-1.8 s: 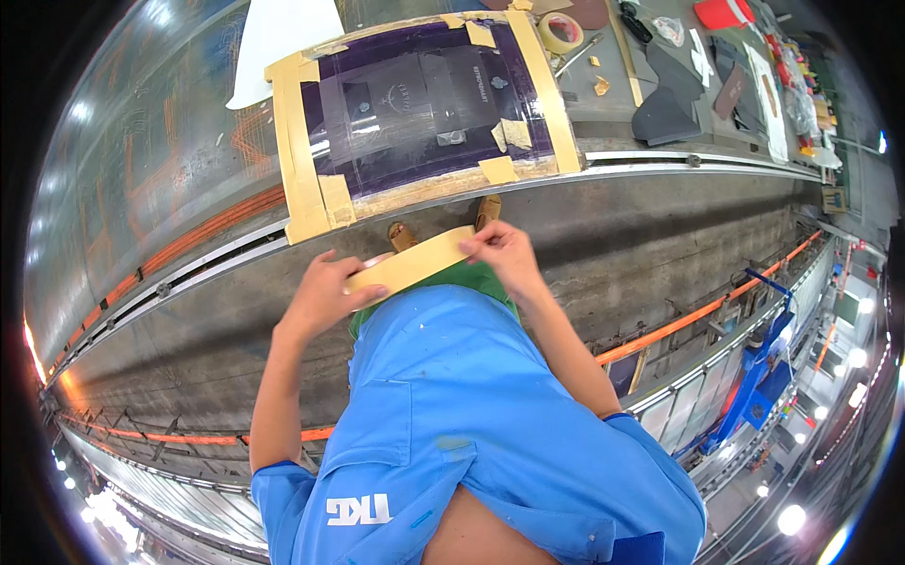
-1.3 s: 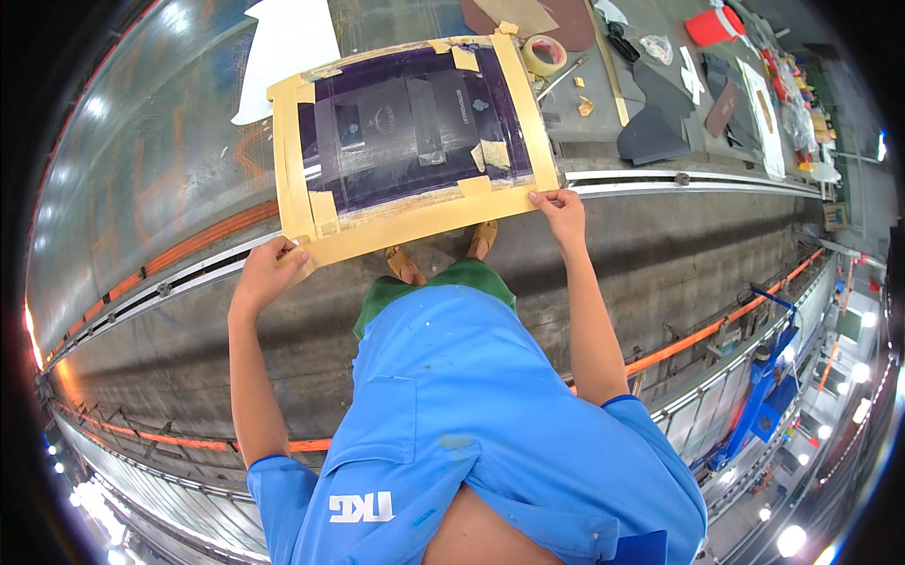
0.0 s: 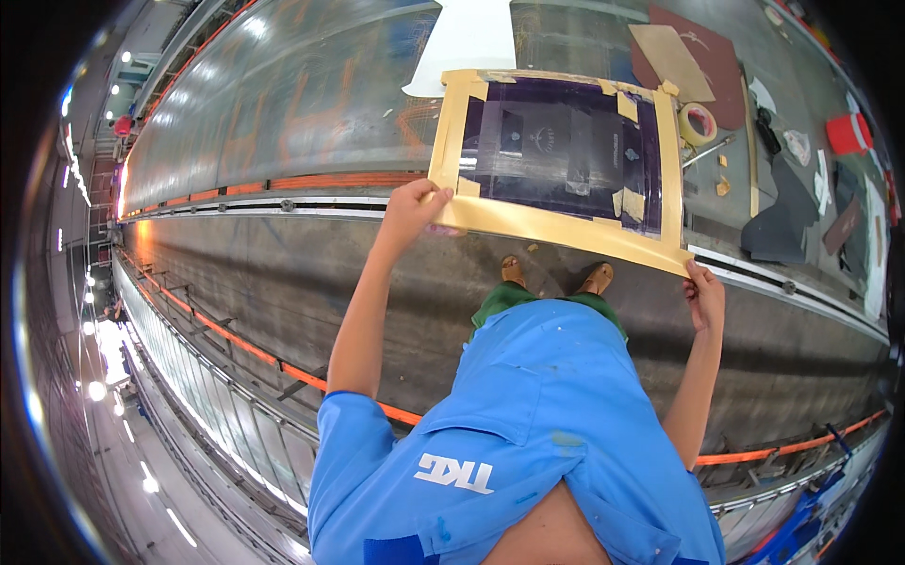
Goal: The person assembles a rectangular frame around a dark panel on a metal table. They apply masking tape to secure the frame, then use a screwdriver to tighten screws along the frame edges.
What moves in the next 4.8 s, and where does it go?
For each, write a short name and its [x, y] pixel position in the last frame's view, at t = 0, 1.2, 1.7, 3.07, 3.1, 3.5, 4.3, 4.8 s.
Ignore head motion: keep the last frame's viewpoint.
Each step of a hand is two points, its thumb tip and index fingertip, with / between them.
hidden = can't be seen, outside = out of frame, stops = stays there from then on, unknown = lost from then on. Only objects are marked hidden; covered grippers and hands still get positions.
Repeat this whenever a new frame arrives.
tan masking tape roll: [436, 216] [441, 165] stops
long strip of masking tape: [568, 232] [669, 161] [565, 41] [564, 91] [566, 91] [561, 92] stops
left hand: [448, 189]/[441, 199] [560, 227]/[577, 205] [465, 69]/[460, 57] [476, 90]/[455, 79] [475, 91]/[454, 79] [478, 91]/[455, 78] [549, 107]/[550, 83] [505, 105]/[497, 81]
right hand: [690, 258]/[688, 266] [814, 112]/[817, 83] [664, 48]/[669, 45] [650, 107]/[660, 114] [650, 106]/[660, 114] [651, 106]/[660, 114] [559, 106]/[561, 83] [637, 114]/[646, 95]

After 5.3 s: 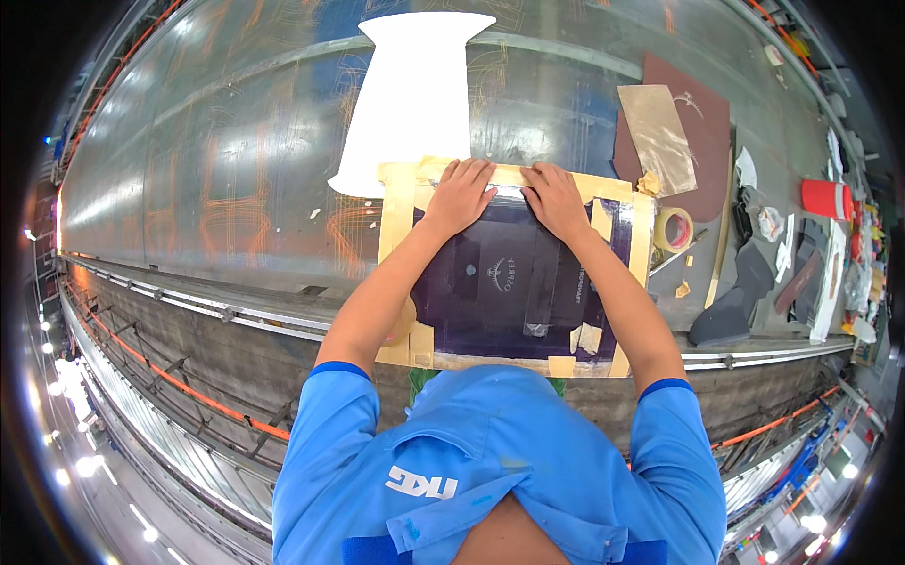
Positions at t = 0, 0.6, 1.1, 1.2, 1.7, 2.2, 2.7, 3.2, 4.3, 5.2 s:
tan masking tape roll: [399, 323] [399, 323] [399, 323] [399, 323] [399, 323] [399, 323] [399, 323] [399, 323] [382, 321] [473, 448]
long strip of masking tape: [509, 175] [502, 175] [511, 178] [515, 177] [535, 179] [514, 178] [512, 177] [530, 177] [526, 165] [526, 165]
left hand: [495, 192]/[494, 166] [439, 176]/[431, 156] [492, 174]/[488, 164] [491, 172]/[486, 164] [490, 173]/[483, 167] [465, 170]/[463, 166] [422, 178]/[422, 165] [447, 171]/[446, 159] [395, 342]/[391, 323] [467, 434]/[453, 421]
right hand: [527, 191]/[526, 171] [526, 190]/[525, 168] [514, 185]/[509, 166] [517, 182]/[514, 164] [615, 190]/[617, 186] [559, 178]/[559, 175] [610, 192]/[610, 180] [466, 173]/[465, 162] [489, 336]/[487, 334] [498, 416]/[504, 409]

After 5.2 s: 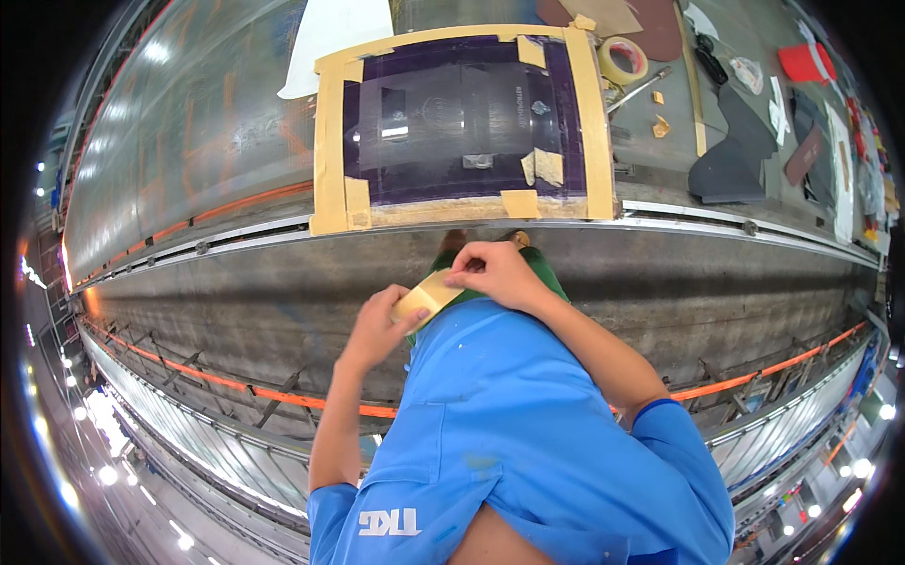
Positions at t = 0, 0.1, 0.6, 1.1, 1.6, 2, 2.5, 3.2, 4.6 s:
tan masking tape roll: [412, 308] [388, 306] [317, 243] [329, 240] [319, 235] [307, 226] [334, 226] [337, 142] [337, 144]
long strip of masking tape: [440, 287] [448, 280] [464, 224] [465, 224] [458, 222] [461, 215] [491, 220] [791, 335] [471, 238]
left hand: [422, 312]/[407, 301] [412, 306]/[396, 299] [339, 239]/[324, 234] [349, 230]/[336, 232] [337, 227]/[321, 228] [337, 219]/[322, 218] [335, 199]/[338, 212] [370, 155]/[349, 133] [353, 242]/[350, 238]
right hand: [453, 278]/[462, 272] [498, 261]/[503, 258] [579, 213]/[589, 214] [588, 212]/[600, 215] [588, 210]/[599, 216] [592, 210]/[599, 216] [656, 227]/[653, 233] [844, 380]/[861, 391] [595, 234]/[596, 237]

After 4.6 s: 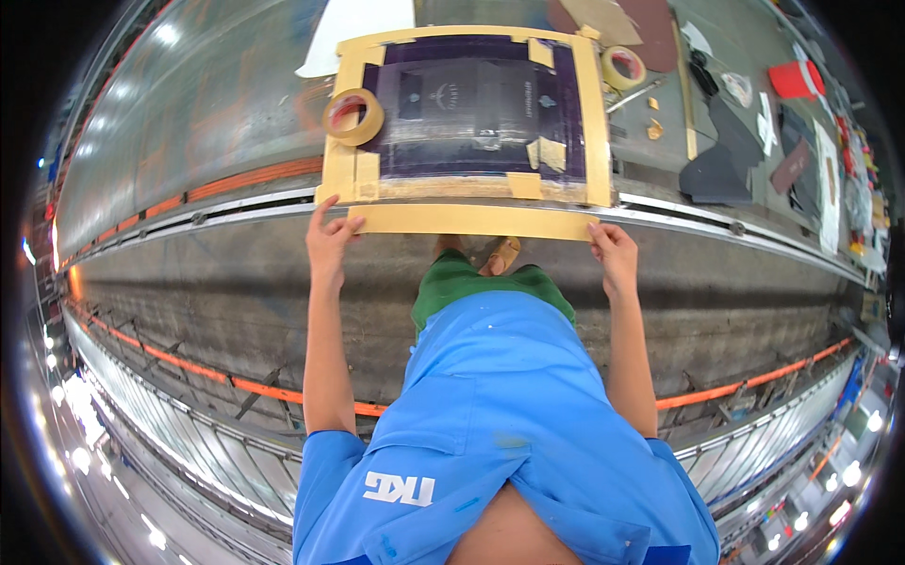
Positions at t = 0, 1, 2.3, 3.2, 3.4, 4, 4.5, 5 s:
long strip of masking tape: [474, 219] [471, 199] [469, 192] [460, 191] [464, 192] [462, 191] [463, 191] [470, 190]
left hand: [357, 215]/[353, 212] [362, 196]/[356, 204] [408, 229]/[409, 184] [450, 203]/[450, 147] [452, 208]/[452, 150] [391, 208]/[396, 168] [386, 217]/[393, 173] [404, 223]/[400, 178]
right hand: [592, 224]/[592, 228] [584, 200]/[593, 209] [517, 233]/[525, 186] [468, 199]/[464, 144] [473, 206]/[467, 148] [530, 212]/[524, 156] [535, 222]/[526, 164] [544, 221]/[556, 173]

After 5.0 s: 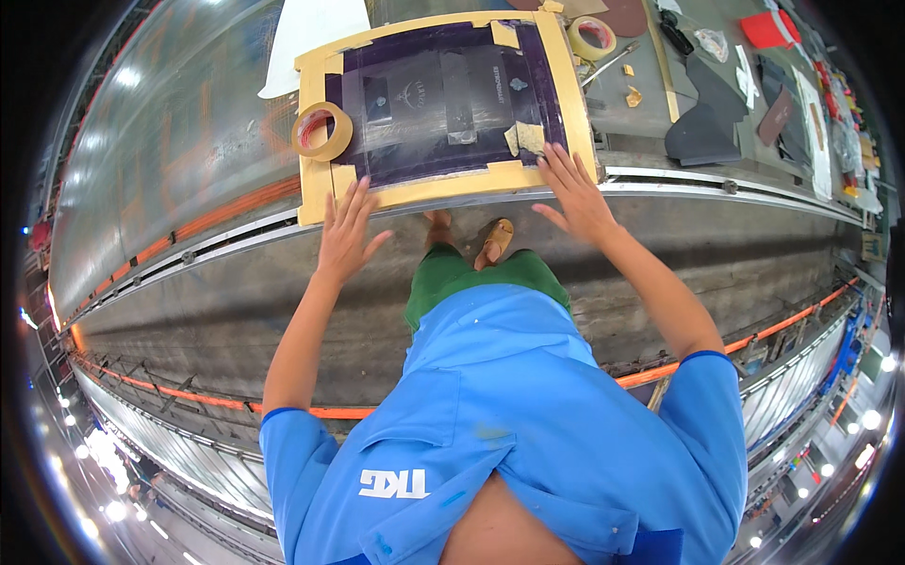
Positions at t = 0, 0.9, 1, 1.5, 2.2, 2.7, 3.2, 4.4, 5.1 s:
purple screen-printing frame: [438, 106] [438, 106] [438, 106] [438, 106] [438, 106] [438, 106] [437, 103] [437, 99] [416, 48]
tan masking tape roll: [321, 131] [321, 131] [321, 131] [321, 131] [321, 131] [321, 131] [321, 131] [232, 173] [193, 205]
long strip of masking tape: [452, 186] [459, 183] [457, 185] [449, 185] [437, 184] [442, 180] [441, 184] [441, 184] [394, 83]
left hand: [391, 230]/[379, 186] [406, 213]/[389, 168] [394, 219]/[369, 177] [518, 213]/[516, 168] [345, 240]/[293, 216] [365, 208]/[304, 181] [348, 214]/[305, 174] [246, 178]/[233, 178] [219, 183]/[201, 183]
right hand: [532, 207]/[537, 156] [543, 190]/[553, 134] [551, 187]/[571, 133] [548, 187]/[579, 128] [540, 189]/[569, 123] [520, 189]/[541, 122] [523, 186]/[537, 128] [492, 195]/[453, 147] [531, 76]/[485, 41]

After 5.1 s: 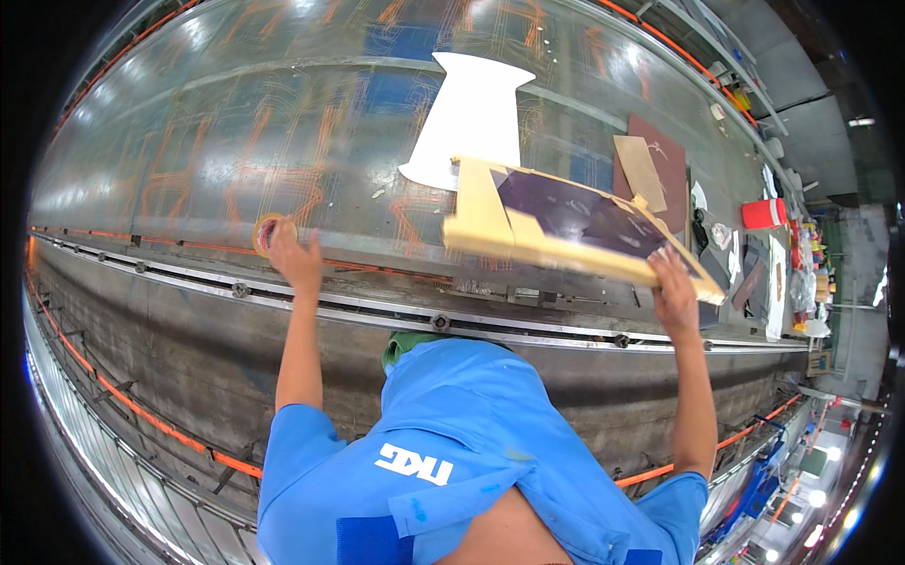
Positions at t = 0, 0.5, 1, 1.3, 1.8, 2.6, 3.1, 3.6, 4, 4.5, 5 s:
purple screen-printing frame: [573, 219] [615, 126] [507, 159] [469, 190] stops
left hand: [316, 229]/[295, 216] [480, 208]/[476, 200] [417, 224]/[397, 192] [387, 249]/[370, 220] [377, 249]/[360, 222] [389, 223]/[374, 202] [386, 236]/[369, 210] [380, 241]/[371, 215] [397, 216]/[382, 187] [386, 221]/[380, 196] [455, 262]/[446, 235]
right hand: [657, 288]/[649, 262] [743, 199]/[762, 174] [571, 195]/[595, 185] [534, 216]/[557, 205] [519, 222]/[544, 211] [518, 253]/[543, 238] [515, 256]/[543, 244] [515, 257]/[538, 246] [509, 244]/[539, 225] [575, 250]/[581, 239] [623, 291]/[627, 276]

